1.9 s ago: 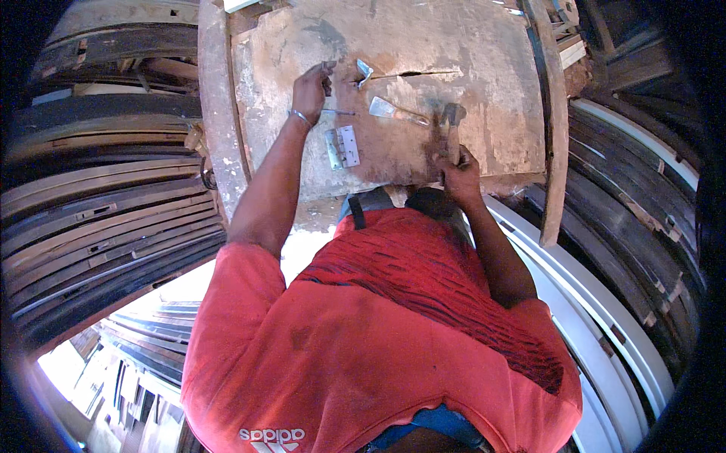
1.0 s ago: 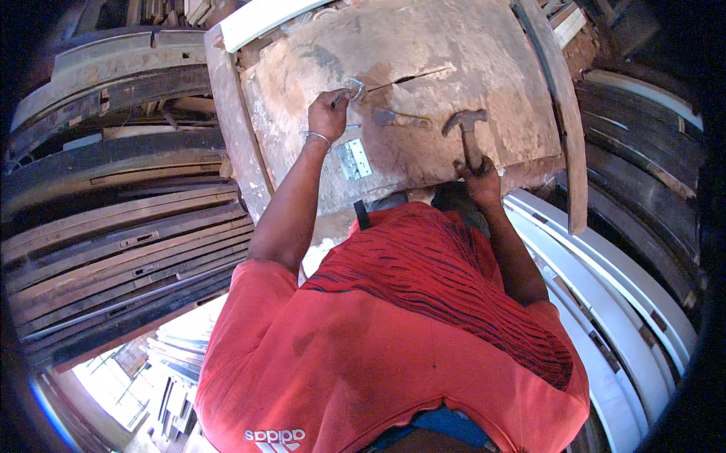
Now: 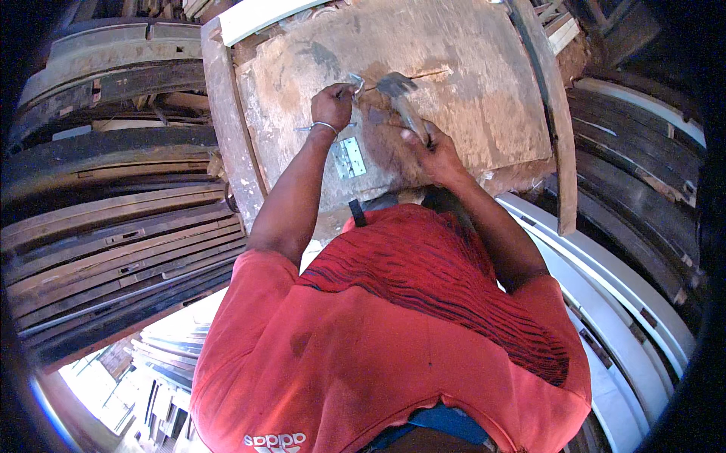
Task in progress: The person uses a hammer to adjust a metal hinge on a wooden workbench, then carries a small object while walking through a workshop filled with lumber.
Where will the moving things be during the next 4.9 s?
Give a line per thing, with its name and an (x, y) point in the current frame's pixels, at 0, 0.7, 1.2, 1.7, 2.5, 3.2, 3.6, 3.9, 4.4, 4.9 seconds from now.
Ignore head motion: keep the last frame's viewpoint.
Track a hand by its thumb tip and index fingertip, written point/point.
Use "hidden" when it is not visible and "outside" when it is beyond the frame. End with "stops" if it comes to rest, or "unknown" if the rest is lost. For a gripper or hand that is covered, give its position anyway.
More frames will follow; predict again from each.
claw hammer: (406, 106) (399, 74) (414, 95) (452, 118) (451, 104) stops
paint-stained metal hinge: (356, 84) (352, 84) (351, 84) (361, 83) (382, 77) (379, 78) (373, 79) (368, 80) (368, 86) (394, 84)
scraper with wooden handle: (383, 117) (383, 117) (383, 117) (383, 117) (459, 107) (480, 102) stops
left hand: (350, 89)/(351, 87) (348, 88)/(349, 89) (346, 93)/(346, 88) (367, 103)/(345, 83) (375, 98)/(366, 85) (376, 98)/(363, 79) (370, 98)/(361, 75) (361, 99)/(354, 71) (369, 95)/(352, 85) (383, 80)/(378, 87)
right hand: (407, 136)/(413, 124) (396, 110)/(403, 105) (408, 126)/(419, 120) (442, 147)/(455, 121) (462, 131)/(470, 123) (452, 141)/(466, 130) (462, 130)/(474, 115) (463, 128)/(477, 112) stops

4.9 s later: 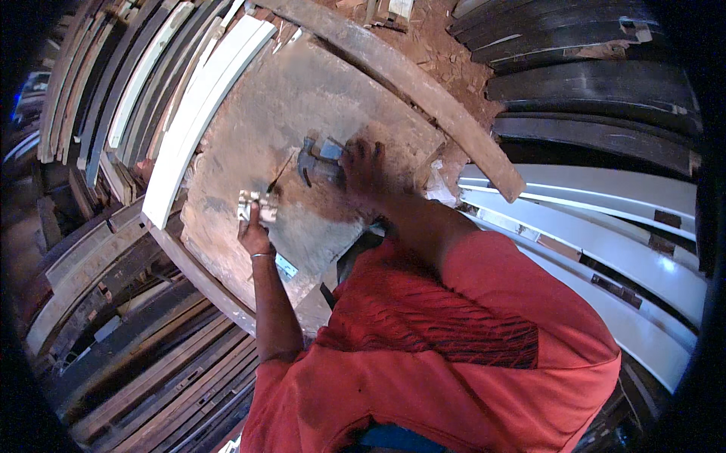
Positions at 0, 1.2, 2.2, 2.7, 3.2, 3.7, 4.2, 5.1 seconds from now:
claw hammer: (319, 166) (321, 162) (309, 204) (486, 101) (491, 111) (465, 93) (440, 95) (431, 98)
paint-stained metal hinge: (258, 207) (240, 321) (256, 309) (387, 156) (431, 129) (418, 124) (425, 125) (424, 130)
long steel nail: hidden (266, 339) (247, 338) hidden hidden hidden hidden hidden
left hand: (254, 205)/(257, 210) (253, 324)/(237, 327) (247, 320)/(250, 312) (394, 166)/(388, 163) (430, 137)/(423, 130) (417, 133)/(410, 126) (420, 137)/(414, 129) (423, 147)/(419, 143)
right hand: (348, 178)/(347, 153) (332, 179)/(344, 164) (331, 253)/(331, 236) (471, 133)/(474, 120) (483, 143)/(488, 132) (463, 124)/(467, 114) (439, 127)/(435, 110) (431, 126)/(432, 109)

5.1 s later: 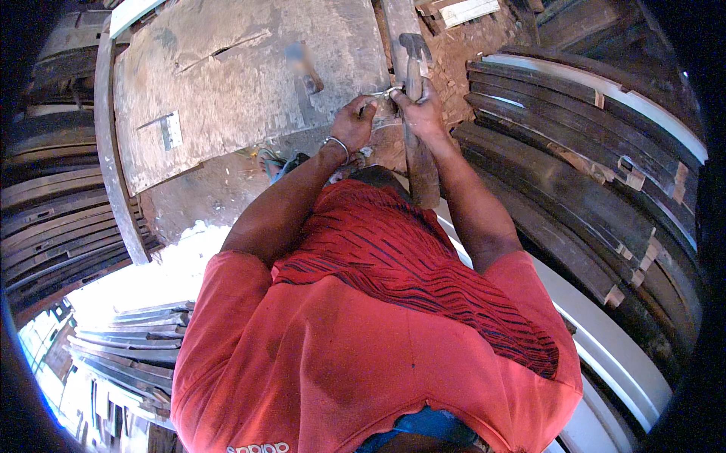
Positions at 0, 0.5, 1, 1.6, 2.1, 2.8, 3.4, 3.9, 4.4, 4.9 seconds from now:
claw hammer: (414, 75) (429, 85) (436, 124) (422, 69) (416, 69) (427, 115) (433, 117) (450, 136) (438, 99) (415, 71)
paint-stained metal hinge: (386, 93) (388, 95) (387, 99) (384, 96) (382, 96) (385, 93) (395, 113) (392, 113) (392, 109) (390, 86)
left hand: (374, 104)/(372, 102) (378, 108)/(373, 101) (380, 114)/(377, 109) (375, 106)/(373, 98) (373, 107)/(372, 99) (374, 105)/(372, 96) (374, 119)/(371, 115) (389, 127)/(382, 122) (381, 121)/(382, 115) (369, 103)/(366, 97)
right hand: (395, 94)/(407, 83) (410, 109)/(422, 95) (423, 154)/(435, 127) (401, 89)/(409, 82) (396, 88)/(406, 81) (420, 143)/(431, 123) (427, 138)/(436, 127) (434, 148)/(439, 146) (415, 121)/(420, 109) (399, 89)/(413, 73)

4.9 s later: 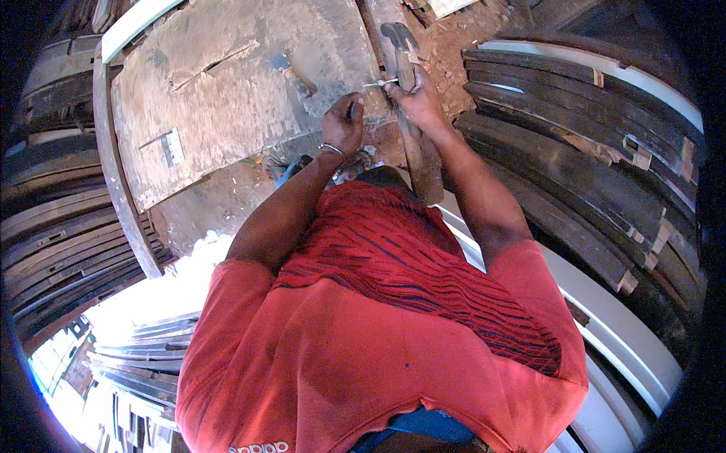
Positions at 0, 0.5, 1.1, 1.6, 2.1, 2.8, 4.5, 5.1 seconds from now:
claw hammer: (404, 66) (401, 57) (269, 96) (187, 136) (221, 90) (205, 103) (198, 102) (198, 102)
paint-stained metal hinge: (380, 84) (374, 82) (243, 140) (153, 201) (148, 182) (182, 140) (237, 120) (216, 133)
left hand: (361, 103)/(358, 97) (351, 88)/(351, 84) (226, 165)/(212, 155) (150, 209)/(152, 204) (143, 188)/(147, 188) (172, 156)/(173, 149) (228, 117)/(228, 115) (208, 113)/(220, 114)
right hand: (390, 86)/(403, 69) (388, 82)/(400, 65) (248, 130)/(249, 116) (177, 162)/(179, 142) (206, 108)/(211, 88) (185, 142)/(186, 127) (237, 129)/(251, 110) (215, 125)/(214, 130)

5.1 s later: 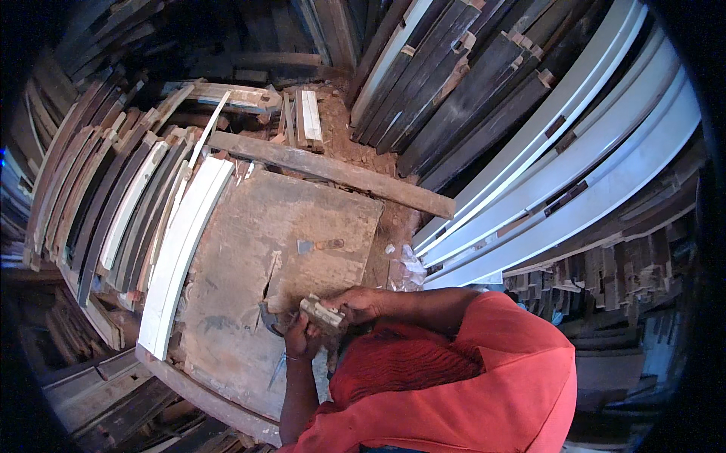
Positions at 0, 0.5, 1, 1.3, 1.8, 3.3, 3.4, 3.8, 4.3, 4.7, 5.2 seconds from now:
paint-stained metal hinge: (322, 314) (321, 300) (328, 261) (340, 229) (340, 270) (338, 308) (339, 312) (346, 347) (363, 385) (313, 402) (318, 428)
dark grey wooden plank: hidden hidden hidden hidden (410, 63) hidden (251, 63) (249, 232) (260, 250) (261, 255) (242, 262)
left hand: (302, 311)/(308, 307) (315, 298)/(305, 301) (312, 264)/(319, 259) (331, 229)/(332, 232) (334, 271)/(333, 273) (335, 314)/(341, 316) (335, 317)/(339, 317) (343, 355)/(343, 354) (362, 392)/(361, 392) (314, 411)/(315, 410) (317, 436)/(320, 433)
right hand: (321, 304)/(321, 311) (329, 301)/(332, 290) (330, 254)/(328, 261) (356, 170)/(358, 170) (401, 60)/(404, 52) unknown

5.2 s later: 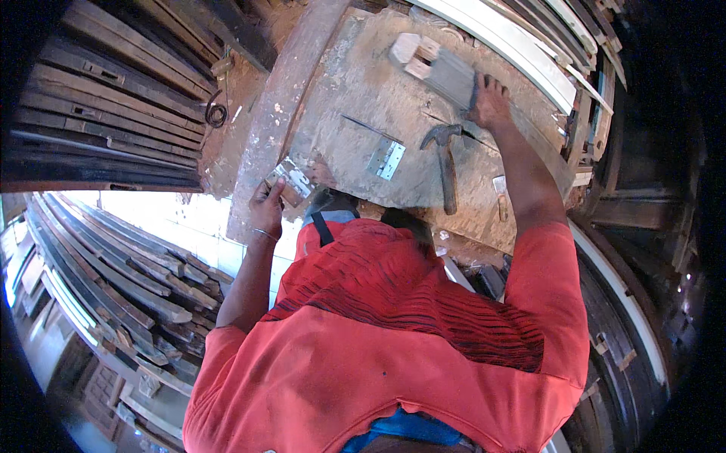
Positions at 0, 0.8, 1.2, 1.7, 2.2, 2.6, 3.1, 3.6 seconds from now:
claw hammer: (446, 163) (434, 163) (436, 163) (438, 126) (414, 87) stops
paint-stained metal hinge: (293, 180) (357, 96) (384, 83) (373, 87) (379, 85) (378, 90) (377, 78) (381, 83)
long steel nail: hidden hidden (363, 81) (359, 86) (353, 90) (347, 94) (352, 67) (356, 76)
dark grey wooden plank: (493, 111) (470, 124) stops
left hand: (281, 179)/(283, 181) (342, 104)/(340, 99) (376, 87)/(378, 81) (371, 92)/(375, 84) (350, 86)/(360, 77) (365, 92)/(367, 89) (366, 73)/(366, 67) (367, 79)/(364, 76)
right hand: (470, 115)/(480, 75) (424, 180)/(447, 162) (429, 176)/(443, 165) (419, 136)/(430, 133) (393, 83)/(401, 82) (392, 85)/(399, 84) (392, 77)/(399, 77) (391, 79)/(398, 80)

